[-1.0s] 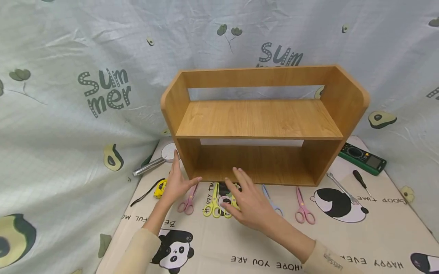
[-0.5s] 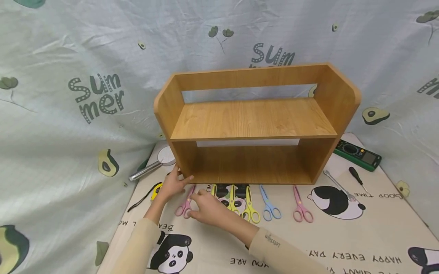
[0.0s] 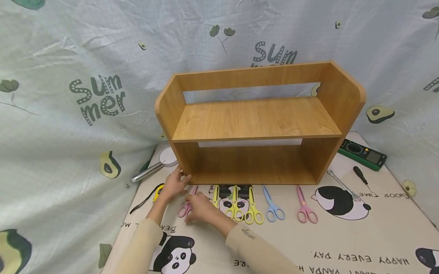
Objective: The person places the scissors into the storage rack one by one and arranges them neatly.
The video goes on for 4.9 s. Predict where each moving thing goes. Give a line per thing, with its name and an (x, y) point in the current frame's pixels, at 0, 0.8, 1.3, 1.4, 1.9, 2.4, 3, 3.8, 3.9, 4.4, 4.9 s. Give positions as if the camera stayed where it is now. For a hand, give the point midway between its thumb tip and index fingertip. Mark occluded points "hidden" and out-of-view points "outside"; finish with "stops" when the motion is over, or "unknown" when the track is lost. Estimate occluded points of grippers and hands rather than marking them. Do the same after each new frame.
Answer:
pink scissors: (189, 204) (188, 203) (188, 204) (188, 203) (188, 203) (188, 203) (191, 204) (182, 156) (182, 148) (184, 129) (187, 129)
right hand: (183, 212) (185, 213) (186, 214) (185, 214) (184, 215) (184, 217) (188, 220) (179, 171) (179, 161) (183, 137) (186, 127)

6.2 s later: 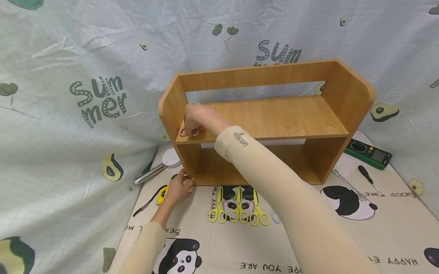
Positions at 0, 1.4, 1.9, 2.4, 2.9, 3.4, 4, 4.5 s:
right hand: (192, 128) (207, 214) (213, 217) (215, 218) (214, 218) (213, 218) (212, 218) (210, 216)

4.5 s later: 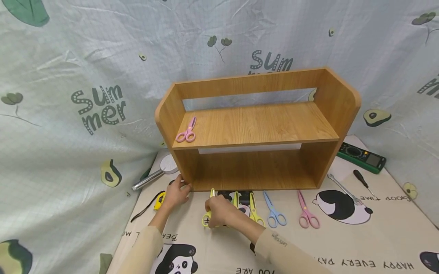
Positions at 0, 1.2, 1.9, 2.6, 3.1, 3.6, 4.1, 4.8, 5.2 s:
yellow scissors: (210, 210) (205, 171) (206, 139) (209, 130) stops
right hand: (205, 220) (202, 181) (204, 145) (204, 135) (207, 134) (207, 133) (207, 135) (201, 136) (222, 195)

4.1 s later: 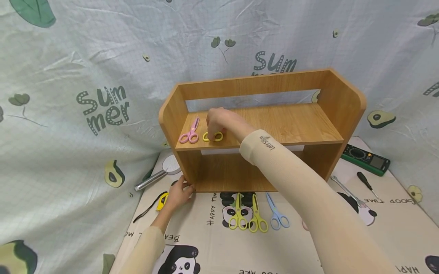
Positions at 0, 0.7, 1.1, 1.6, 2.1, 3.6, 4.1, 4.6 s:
yellow scissors: (238, 214) (238, 214) (238, 214) (238, 214) (237, 213) (236, 213) (235, 214) (230, 209)
right hand: (210, 136) (205, 137) (225, 197) (233, 225) (233, 222) (232, 225) (231, 226) (229, 220)

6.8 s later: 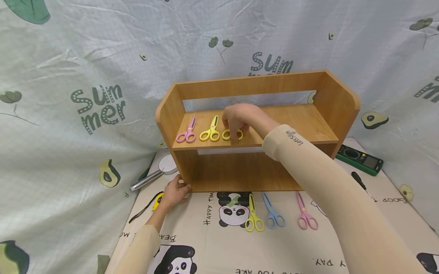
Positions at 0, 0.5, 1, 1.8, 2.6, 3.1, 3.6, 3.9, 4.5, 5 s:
right hand: (230, 135) (231, 134) (231, 135) (227, 138) (245, 222) (249, 227) (248, 226) (250, 224) stops

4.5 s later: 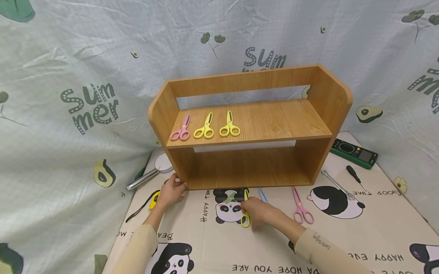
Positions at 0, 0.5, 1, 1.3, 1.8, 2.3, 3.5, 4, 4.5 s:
yellow scissors: (247, 211) (249, 209) (249, 206) (251, 197) (248, 175) (250, 151) (256, 124) stops
right hand: (245, 222) (247, 220) (249, 216) (252, 209) (251, 184) (251, 158) (254, 129) stops

